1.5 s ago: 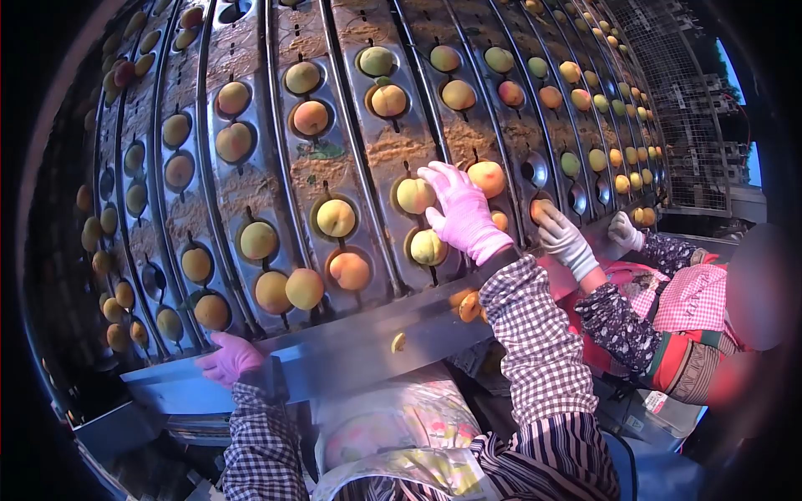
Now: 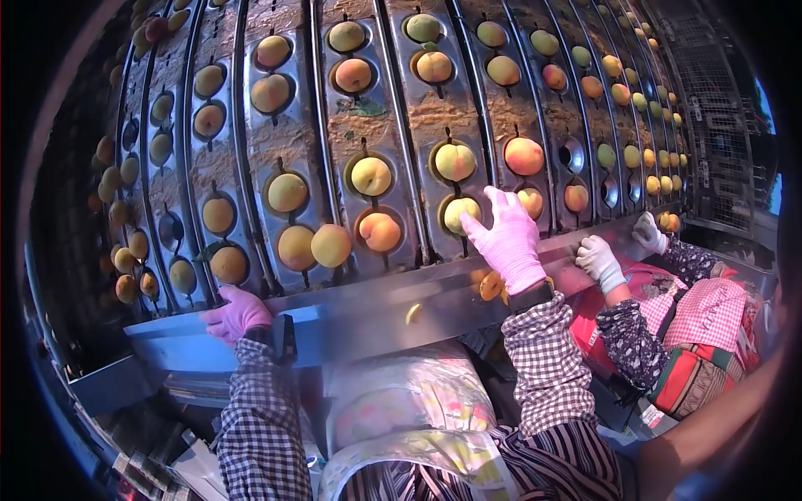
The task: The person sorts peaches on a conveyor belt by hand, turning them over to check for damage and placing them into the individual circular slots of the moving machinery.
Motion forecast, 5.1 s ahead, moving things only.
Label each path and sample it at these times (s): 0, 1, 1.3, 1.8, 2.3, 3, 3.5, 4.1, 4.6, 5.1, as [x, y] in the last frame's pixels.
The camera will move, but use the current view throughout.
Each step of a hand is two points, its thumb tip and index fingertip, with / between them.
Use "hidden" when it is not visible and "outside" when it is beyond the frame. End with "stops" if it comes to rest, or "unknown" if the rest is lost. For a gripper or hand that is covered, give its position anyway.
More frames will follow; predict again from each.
yellow peach: [331, 245] [303, 285] [266, 322] [220, 355] [214, 348] [212, 347] [215, 344] [205, 344] [184, 347] [179, 348]
left hand: [219, 288]/[200, 320] [213, 287]/[194, 318] [220, 335]/[214, 314] [197, 345]/[205, 333] [188, 339]/[201, 326] [185, 337]/[199, 326] [189, 335]/[201, 327] [181, 336]/[193, 328] [160, 337]/[172, 330] [160, 338]/[169, 332]
right hand: [467, 219]/[489, 190] [300, 310]/[300, 256] [262, 345]/[266, 297] [375, 242]/[392, 212] [384, 240]/[383, 204] [369, 193]/[364, 155] [297, 272]/[280, 230] [298, 274]/[298, 224] [267, 213]/[288, 168] [285, 207]/[290, 169]

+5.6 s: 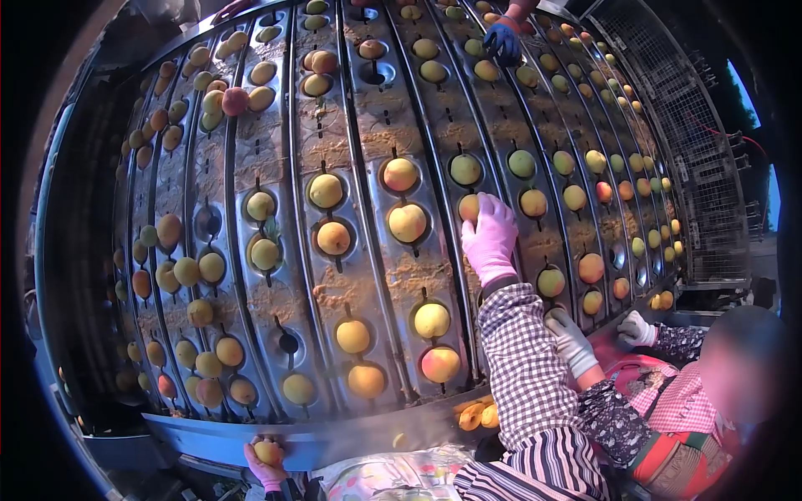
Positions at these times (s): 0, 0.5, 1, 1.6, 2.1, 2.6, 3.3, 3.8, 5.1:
yellow peach: [268, 452] [268, 453] [266, 454] [256, 456] hidden hidden [221, 449] [221, 453] [194, 443]
right hand: [467, 222]/[481, 196] [471, 226]/[484, 198] [530, 204]/[543, 190] [516, 169]/[527, 147] unknown

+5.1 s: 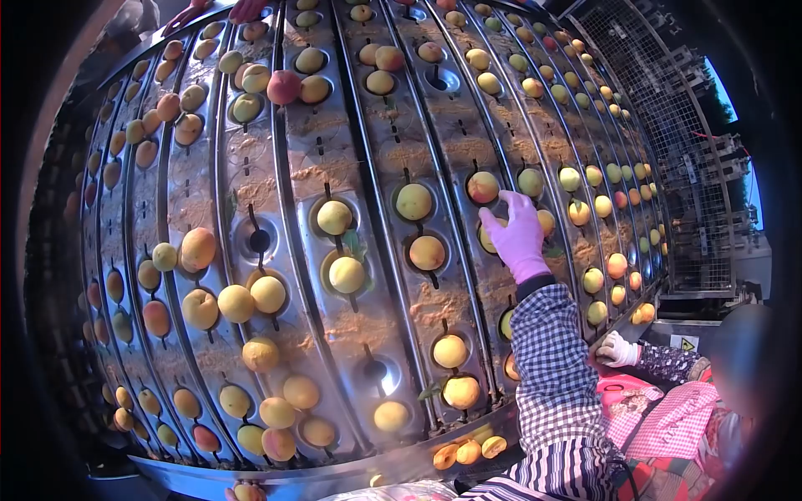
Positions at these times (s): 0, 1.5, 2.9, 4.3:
yellow peach: [248, 492] hidden [219, 489] [198, 485]
left hand: [220, 489]/[238, 480] [214, 486]/[228, 479] [196, 479]/[209, 474] [177, 474]/[189, 470]
right hand: [482, 214]/[502, 193] [445, 251]/[467, 230] [338, 285]/[341, 253] [373, 395]/[390, 379]

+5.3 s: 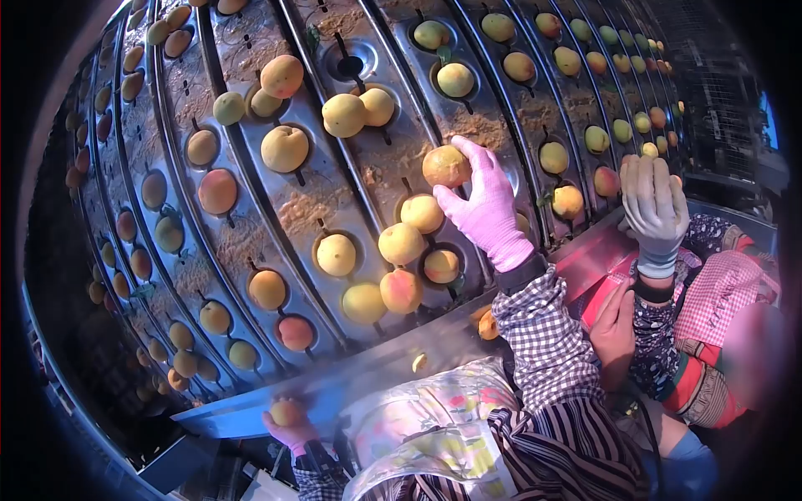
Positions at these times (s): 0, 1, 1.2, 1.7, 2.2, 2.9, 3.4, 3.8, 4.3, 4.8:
yellow peach: [287, 412] [254, 420] [251, 422] [250, 421] [249, 420] [253, 397] [247, 376] [236, 405] [227, 435] [240, 457]
yellow peach: [343, 115] [331, 81] [348, 50] [342, 58] stops
orange peach: [281, 76] [281, 76] [281, 76] [275, 76] hidden hidden hidden [242, 365] [230, 403] [247, 434]
small green peach: [228, 108] [228, 108] [228, 108] [228, 108] [226, 109] [211, 362] [226, 344] [219, 380] [211, 408] [224, 431]
yellow peach: [401, 243] [401, 243] [401, 243] [401, 243] [401, 243] [401, 243] [401, 243] [401, 243] [407, 260] [363, 429]
yellow peach with red blush: [401, 291] [401, 291] [401, 291] [401, 291] [401, 291] [401, 291] [401, 291] [401, 291] [405, 294] [367, 443]
left hand: [261, 411]/[274, 396] [229, 417]/[241, 406] [226, 417]/[237, 408] [226, 419]/[237, 409] [226, 418]/[237, 408] [199, 375]/[246, 340] [206, 361]/[247, 321] [198, 394]/[227, 346] [192, 418]/[215, 383] [209, 443]/[231, 410]
right hand: [441, 188]/[457, 140] [324, 93]/[338, 53] [334, 65]/[362, 39] [262, 101]/[257, 58] [232, 124]/[228, 89] [233, 384]/[200, 340] [221, 363]/[206, 316] [323, 298]/[345, 253] [382, 271]/[422, 240] [372, 443]/[369, 421]

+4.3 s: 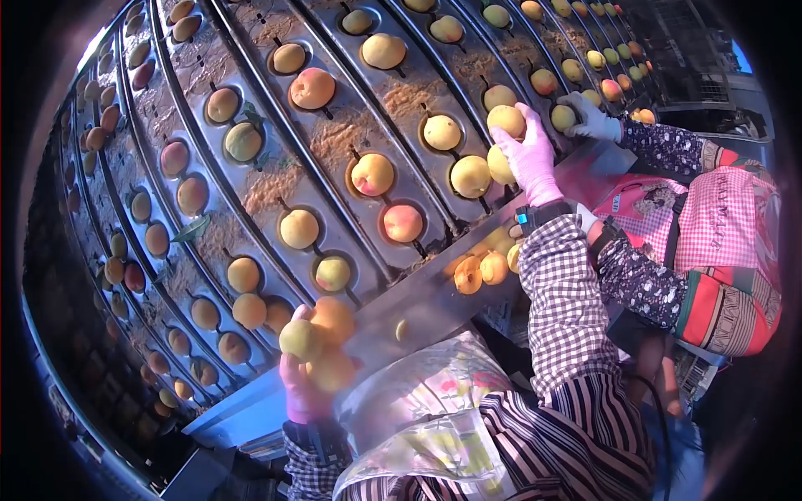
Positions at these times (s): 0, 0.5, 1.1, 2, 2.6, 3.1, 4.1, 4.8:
yellow peach: [330, 369] [343, 409] [303, 439] hidden hidden hidden hidden hidden
orange peach: [331, 321] [351, 370] hidden hidden hidden hidden hidden hidden
small green peach: [301, 339] [318, 376] [279, 413] [278, 396] [259, 410] [248, 418] stops
yellow peach: [506, 123] [489, 323] hidden hidden hidden hidden hidden hidden
yellow peach with red blush: [503, 163] [483, 355] hidden hidden hidden hidden hidden hidden
left hand: [281, 348]/[304, 305] [304, 390]/[323, 345] [274, 426]/[267, 398] [286, 384]/[265, 401] [264, 399]/[245, 412] [254, 408]/[237, 422] [249, 411]/[232, 419] [247, 409]/[229, 417]
right hand: [490, 131]/[513, 108] [505, 329]/[490, 312] [541, 295]/[519, 297] [450, 23]/[452, 12] outside [373, 62]/[376, 32] [279, 43]/[304, 30] [291, 94]/[293, 59]

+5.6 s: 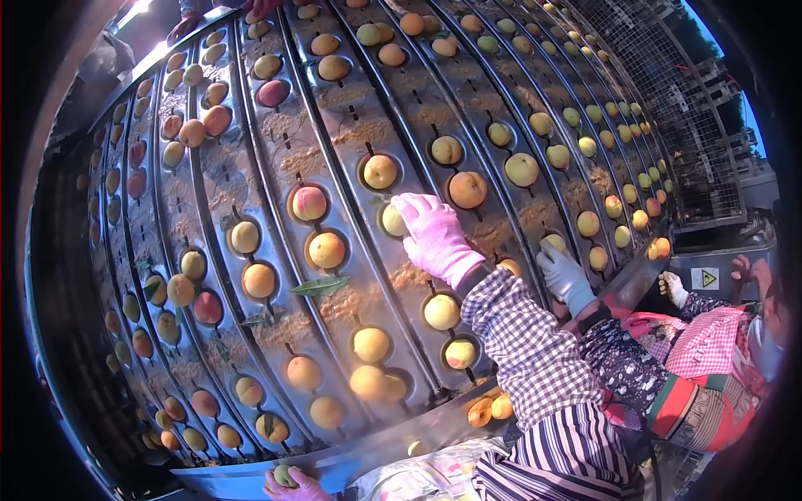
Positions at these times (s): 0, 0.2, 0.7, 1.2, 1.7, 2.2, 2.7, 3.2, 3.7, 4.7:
small green peach: [286, 475] [270, 477] [259, 477] [260, 477] [259, 477] [260, 476] [259, 477] [236, 478] [223, 478] [224, 478]
golden peach: [327, 250] [327, 250] [327, 250] [327, 250] [321, 251] [316, 253] [321, 254] [300, 263] stops
left hand: [294, 468]/[268, 472] [279, 471]/[255, 472] [268, 472]/[247, 472] [264, 472]/[243, 474] [264, 472]/[243, 473] [265, 472]/[242, 473] [265, 472]/[241, 473] [242, 473]/[221, 473] [228, 474]/[209, 473] [228, 474]/[208, 473]
right hand: [404, 236]/[399, 199] [400, 236]/[399, 196] [374, 187]/[381, 161] [310, 216]/[302, 184] [310, 258]/[322, 229] [319, 267]/[314, 234] [327, 252]/[329, 232] [253, 294]/[240, 268] [254, 280]/[263, 261] [235, 264]/[240, 235]

